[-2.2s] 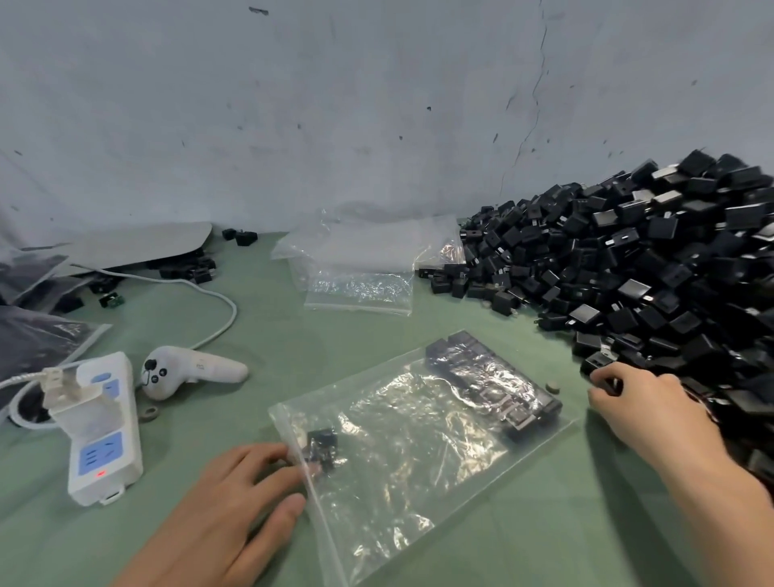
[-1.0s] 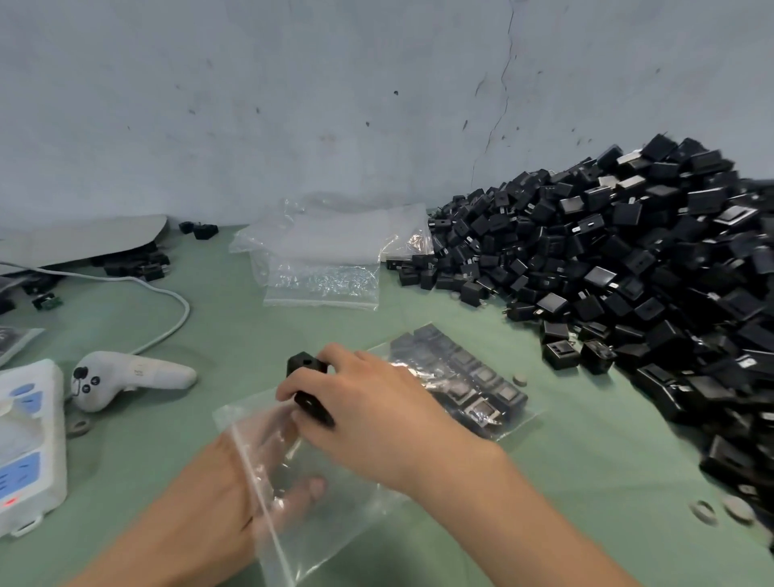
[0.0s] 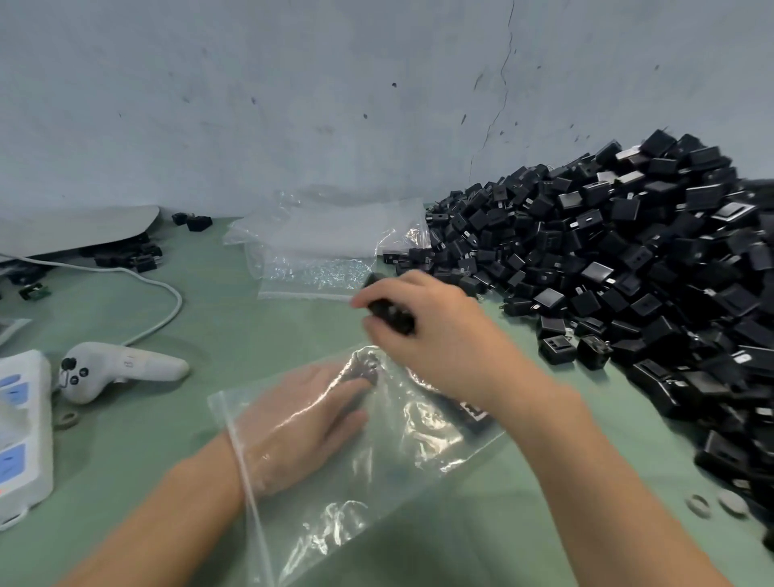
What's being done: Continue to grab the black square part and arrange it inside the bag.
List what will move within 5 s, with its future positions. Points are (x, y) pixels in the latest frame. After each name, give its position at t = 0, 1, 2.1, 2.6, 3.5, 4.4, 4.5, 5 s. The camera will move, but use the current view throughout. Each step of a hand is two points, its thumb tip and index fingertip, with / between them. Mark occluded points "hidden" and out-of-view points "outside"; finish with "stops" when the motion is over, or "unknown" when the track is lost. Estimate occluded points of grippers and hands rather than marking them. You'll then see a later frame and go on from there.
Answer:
clear zip bag with black parts: hidden (364, 438) (345, 465) (345, 465) (345, 465) (362, 441) (363, 437) (366, 434)
handful of black square parts: hidden (466, 337) (359, 416) (444, 342) (438, 347) (490, 326) (493, 325) (496, 329)
black square part: hidden hidden (257, 389) (205, 476) (245, 480) (371, 400) (386, 391) hidden

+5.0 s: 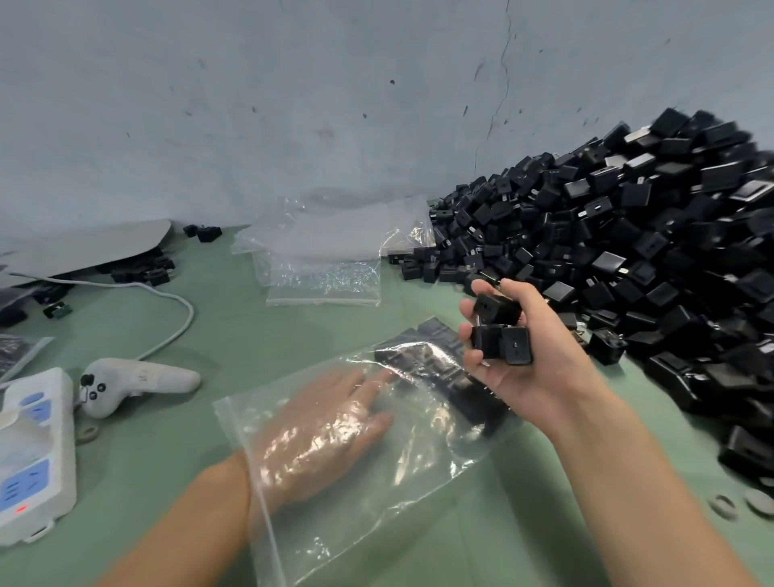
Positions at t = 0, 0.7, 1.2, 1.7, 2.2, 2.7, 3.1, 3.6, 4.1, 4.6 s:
clear zip bag with black parts: (369, 442) (356, 467) (356, 467) (353, 458) (366, 452) (368, 448) (355, 463) (355, 463) (355, 463) (359, 455)
handful of black square parts: (499, 329) (344, 412) (395, 391) (483, 351) (504, 351) (502, 349) (465, 353) (384, 365) (452, 339) (483, 339)
black square part: hidden (296, 377) (196, 479) (305, 474) (416, 401) hidden hidden hidden hidden hidden
black square part: hidden hidden hidden hidden hidden hidden hidden (362, 385) (247, 480) (338, 459)
left hand: (389, 410)/(393, 375) (306, 414)/(300, 347) (219, 486)/(220, 464) (275, 519)/(299, 482) (398, 445)/(414, 399) (417, 431)/(432, 380) (192, 417)/(230, 411) (365, 419)/(363, 366) (264, 509)/(242, 485) (311, 515)/(333, 479)
right hand: (489, 284)/(465, 288) (304, 352)/(281, 365) (361, 346)/(343, 345) (473, 312)/(452, 310) (500, 310)/(477, 307) (491, 311)/(475, 306) (450, 319)/(434, 308) (363, 332)/(349, 331) (450, 307)/(426, 307) (484, 309)/(460, 307)

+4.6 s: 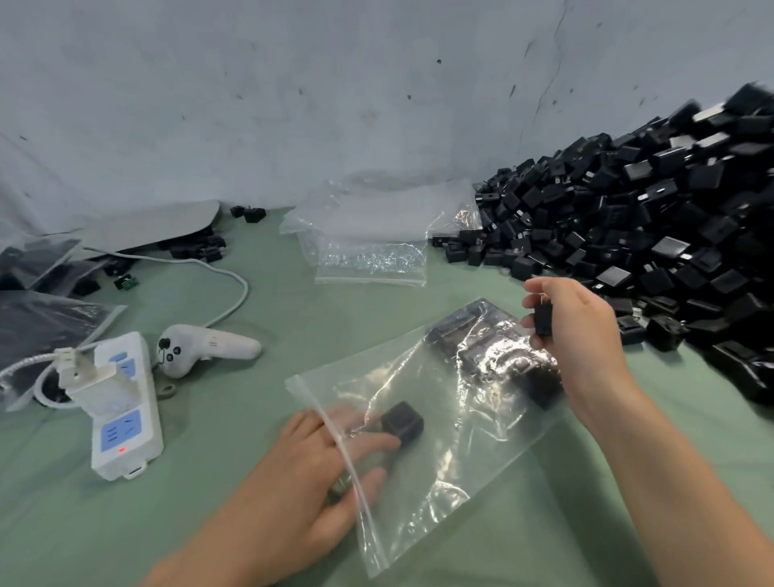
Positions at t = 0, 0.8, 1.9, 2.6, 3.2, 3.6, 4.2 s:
clear zip bag with black parts: (429, 418) (436, 413) (446, 422) (431, 424) (439, 398) (424, 411) (420, 415)
handful of black square parts: (543, 318) (555, 325) (352, 398) (386, 459) (456, 413) (422, 416) (484, 431)
left hand: (380, 471)/(396, 442) (493, 415)/(510, 388) (346, 432)/(349, 374) (372, 483)/(369, 479) (443, 468)/(439, 364) (439, 444)/(464, 392) (487, 442)/(492, 409)
right hand: (545, 289)/(520, 286) (559, 308)/(557, 288) (368, 384)/(337, 371) (517, 312)/(490, 295) (540, 330)/(521, 324) stops

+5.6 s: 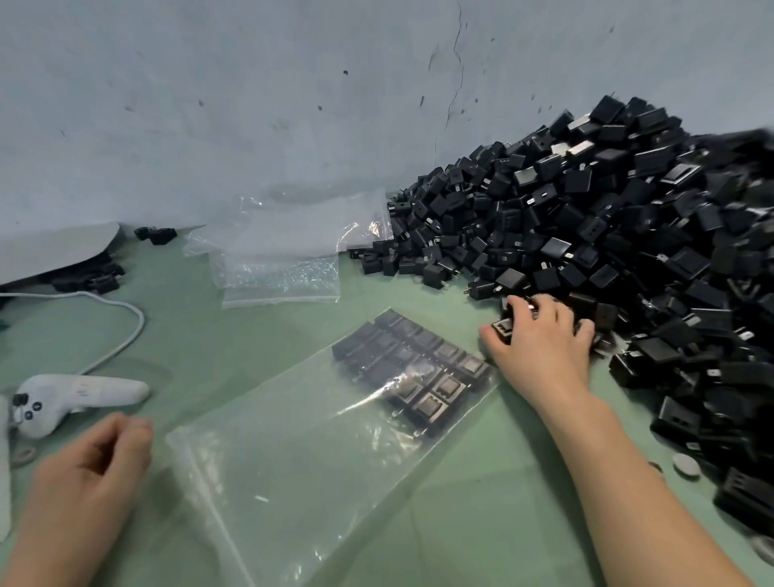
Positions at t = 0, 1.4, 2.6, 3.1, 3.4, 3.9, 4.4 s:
second handful of black square parts: (520, 324) (475, 327) (538, 314) (578, 357) (576, 360) (416, 371) (235, 466)
left hand: (131, 421)/(128, 463) (144, 409)/(142, 456) (152, 409)/(154, 455) (155, 410)/(163, 443) (155, 410)/(162, 442) (198, 379)/(216, 362) (139, 442)/(137, 390)
right hand: (488, 320)/(512, 297) (445, 335)/(450, 309) (547, 273)/(514, 263) (551, 364)/(569, 334) (558, 376)/(574, 338) (385, 355)/(372, 314) (173, 442)/(168, 395)

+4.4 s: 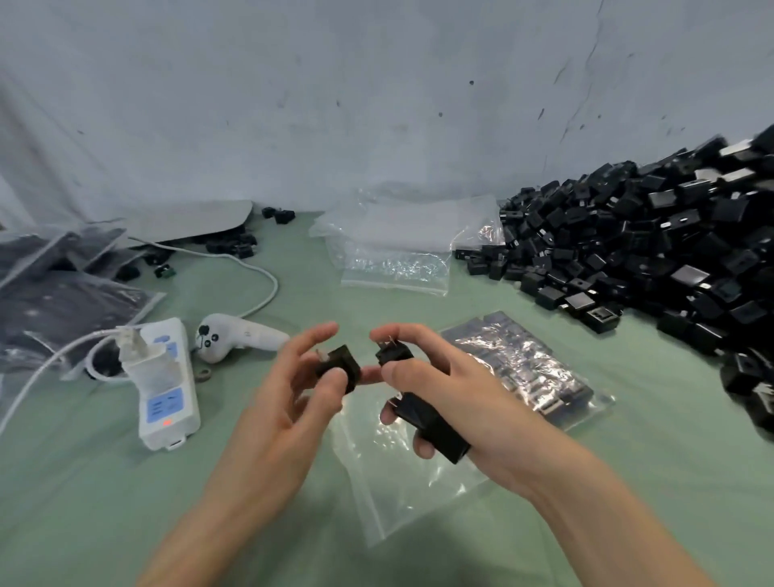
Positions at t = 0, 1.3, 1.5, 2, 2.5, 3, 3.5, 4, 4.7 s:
clear zip bag with black parts: (453, 418) (453, 418) (453, 418) (429, 411) (435, 403) (448, 393) (445, 401) (438, 413) (438, 413)
second handful of black square parts: (423, 405) (497, 372) (502, 372) (533, 359) (555, 352) (585, 347) (598, 348) (542, 356) (431, 397)
black square part: (340, 368) (334, 432) (351, 424) (380, 406) (414, 379) (425, 355) (434, 349) stops
left hand: (345, 372)/(339, 333) (324, 449)/(316, 463) (335, 460)/(348, 462) (360, 450)/(390, 442) (403, 416)/(431, 394) (450, 395)/(426, 369) (426, 409)/(415, 395) (286, 392)/(321, 381) (363, 342)/(368, 332)
right hand: (385, 375)/(368, 340) (471, 318)/(462, 326) (476, 317)/(468, 323) (510, 308)/(502, 320) (539, 305)/(534, 315) (576, 302)/(569, 311) (593, 304)/(581, 309) (535, 313)/(498, 313) (411, 341)/(370, 368)

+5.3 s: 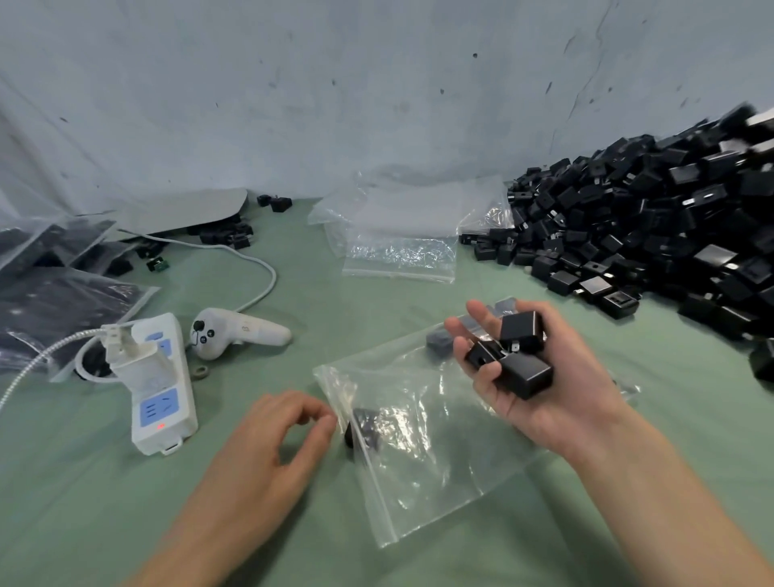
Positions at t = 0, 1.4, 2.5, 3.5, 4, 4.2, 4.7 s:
clear zip bag with black parts: (441, 418) (448, 404) (457, 398) (442, 429) (433, 407) (434, 410) (443, 403)
second handful of black square parts: (513, 353) (590, 343) (533, 346) (473, 344) (538, 333) (552, 333) (568, 337)
black square part: (362, 431) (443, 369) (461, 360) stops
black square part: hidden hidden hidden (313, 390) (391, 420) (447, 451) (440, 446)
left hand: (340, 423)/(336, 431) (440, 403)/(450, 382) (373, 380)/(410, 365) (295, 367)/(314, 378) (368, 402)/(377, 419) (368, 413)/(373, 412) (459, 489)/(460, 408)
right hand: (500, 304)/(462, 305) (586, 300)/(550, 291) (532, 294)/(512, 306) (486, 295)/(473, 320) (547, 296)/(535, 311) (560, 298)/(548, 309) (575, 305)/(566, 313)

